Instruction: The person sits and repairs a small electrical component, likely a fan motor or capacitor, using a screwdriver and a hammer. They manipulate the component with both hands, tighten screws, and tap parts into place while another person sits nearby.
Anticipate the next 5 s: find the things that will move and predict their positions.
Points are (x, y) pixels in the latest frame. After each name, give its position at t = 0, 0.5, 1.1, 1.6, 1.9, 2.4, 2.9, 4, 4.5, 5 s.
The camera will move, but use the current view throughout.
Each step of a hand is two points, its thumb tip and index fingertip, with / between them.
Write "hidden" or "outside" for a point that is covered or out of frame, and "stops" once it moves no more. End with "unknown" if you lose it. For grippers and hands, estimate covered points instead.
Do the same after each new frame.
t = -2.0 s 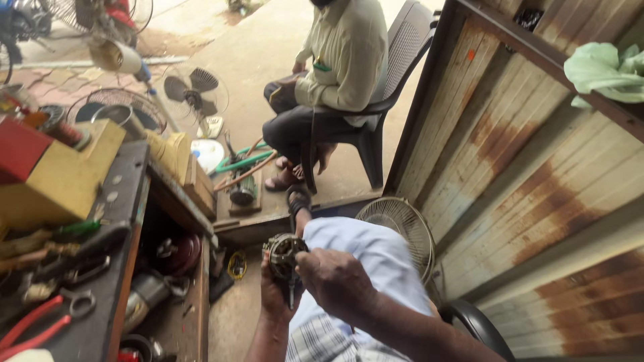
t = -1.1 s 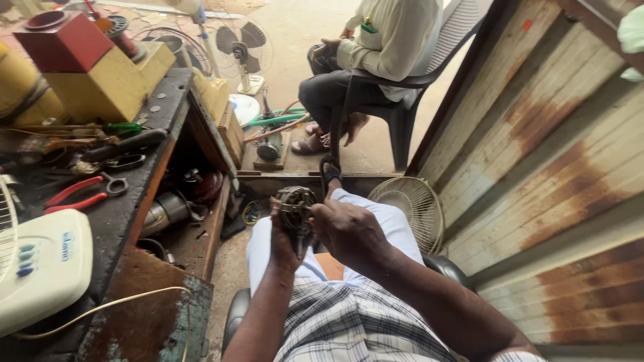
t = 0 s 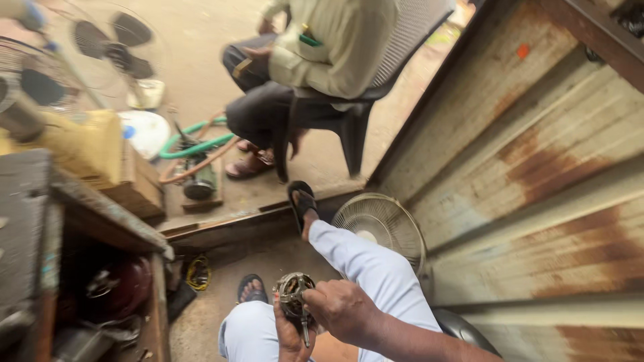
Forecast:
small metal electric motor: (295, 297) (301, 290) (292, 290) (289, 297) (290, 291) (291, 288) (307, 282) (326, 276) stops
green-handled screwdriver: hidden (329, 301) (318, 304) (314, 310) (316, 302) (319, 296) hidden (350, 293) stops
left hand: (273, 292)/(296, 281) (278, 282)/(301, 274) (270, 283)/(292, 266) (265, 288)/(284, 270) (263, 282)/(288, 267) (264, 279)/(289, 267) (289, 268)/(313, 257) (303, 259)/(329, 256) stops
right hand: (309, 308)/(313, 301) (332, 310)/(324, 291) (326, 310)/(307, 295) (328, 316)/(304, 304) (312, 308)/(320, 296) (314, 301)/(313, 280) (326, 305)/(319, 282) (347, 297)/(353, 282) (354, 303)/(353, 282) (351, 296)/(357, 281)

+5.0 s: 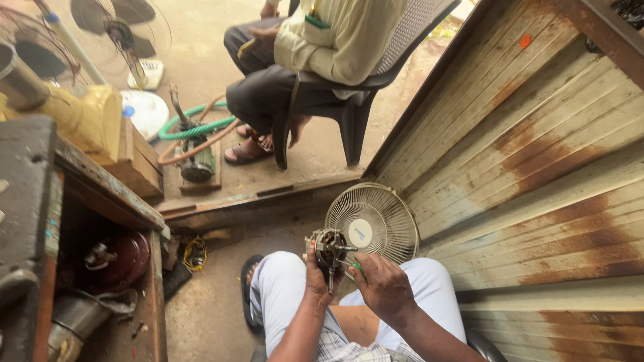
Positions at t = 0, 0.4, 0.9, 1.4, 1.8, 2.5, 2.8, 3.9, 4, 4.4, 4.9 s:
small metal electric motor: (329, 249) (323, 251) (330, 249) (335, 246) (334, 246) (325, 250) (323, 251) (301, 262) stops
green-handled screwdriver: (355, 264) (354, 260) (353, 264) (351, 260) (351, 260) hidden hidden (323, 275) (323, 274) (323, 277) (326, 272)
left hand: (309, 234)/(333, 231) (303, 227)/(332, 225) (308, 230)/(334, 228) (313, 227)/(343, 229) (310, 228)/(338, 231) (306, 227)/(329, 222) (304, 236)/(326, 227) (276, 250)/(305, 242) stops
right hand: (352, 270)/(358, 256) (349, 262)/(355, 250) (351, 269)/(358, 260) (352, 262)/(357, 256) (351, 262)/(356, 255) (351, 261)/(352, 251) (340, 261)/(346, 258) (324, 287)/(322, 262) (327, 284)/(321, 265) (327, 284)/(313, 261) (326, 281)/(327, 264)

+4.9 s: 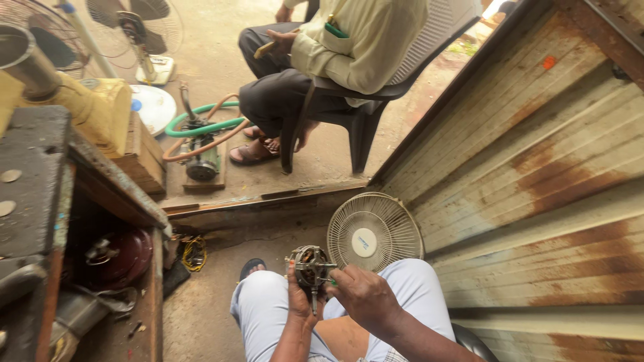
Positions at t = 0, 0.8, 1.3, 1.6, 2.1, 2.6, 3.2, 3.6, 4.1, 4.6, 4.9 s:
right hand: (331, 291)/(334, 275) (342, 293)/(327, 274) (340, 294)/(336, 282) (356, 294)/(353, 296) (346, 300)/(350, 293) (350, 290)/(353, 294) (340, 288)/(349, 290) (356, 294)/(349, 284) (345, 295)/(349, 291) (339, 292)/(347, 283) (354, 291)/(351, 287)

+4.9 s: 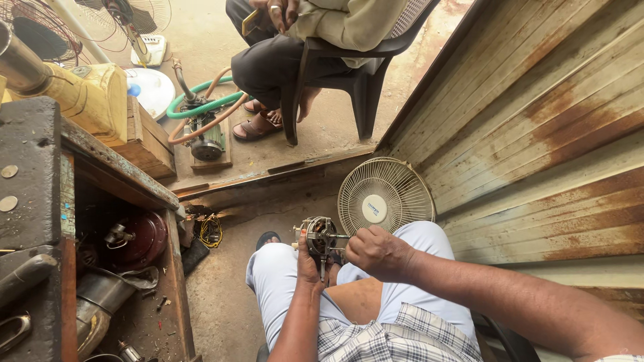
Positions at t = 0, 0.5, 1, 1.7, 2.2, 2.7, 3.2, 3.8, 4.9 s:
right hand: (362, 254)/(358, 250) (358, 256)/(360, 252) (356, 259)/(354, 245) (358, 251)/(356, 247) (363, 251)/(356, 248) (349, 252)/(349, 231) (352, 250)/(354, 236) (353, 249)/(355, 237) (351, 249)/(362, 249)

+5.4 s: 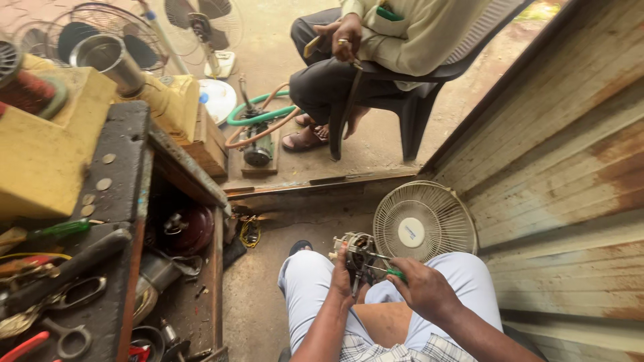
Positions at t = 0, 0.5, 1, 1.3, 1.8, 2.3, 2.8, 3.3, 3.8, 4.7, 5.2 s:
green-handled screwdriver: (392, 271) (441, 205) (382, 262) (523, 239) (404, 271) (403, 272) (403, 272) (403, 270) (408, 269) (401, 266) (399, 270)
left hand: (343, 238)/(364, 236) (340, 233)/(370, 236) (343, 236)/(369, 233) (334, 245)/(358, 244) (338, 248)/(359, 248) (338, 245)/(359, 245) (338, 249)/(359, 247) (341, 246)/(362, 248) (343, 240)/(365, 231) (344, 239)/(371, 235) (347, 239)/(372, 236)
right hand: (391, 278)/(393, 262) (446, 214)/(452, 199) (408, 255)/(393, 252) (515, 239)/(521, 235) (407, 279)/(410, 270) (405, 279)/(406, 272) (405, 278)/(407, 272) (404, 278)/(405, 267) (403, 271)/(408, 263) (414, 276)/(411, 267) (402, 275)/(411, 275)

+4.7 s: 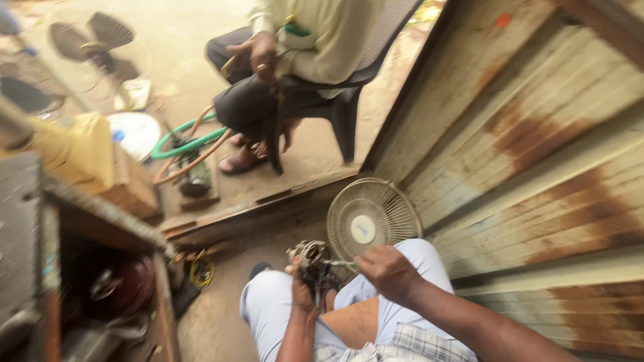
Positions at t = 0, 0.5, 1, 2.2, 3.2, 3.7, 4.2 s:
right hand: (367, 270)/(363, 263) (356, 273)/(365, 270) (362, 275)/(364, 270) (358, 266)/(360, 254) (351, 261)/(358, 260) (349, 267)/(354, 263) (345, 263)/(350, 244)

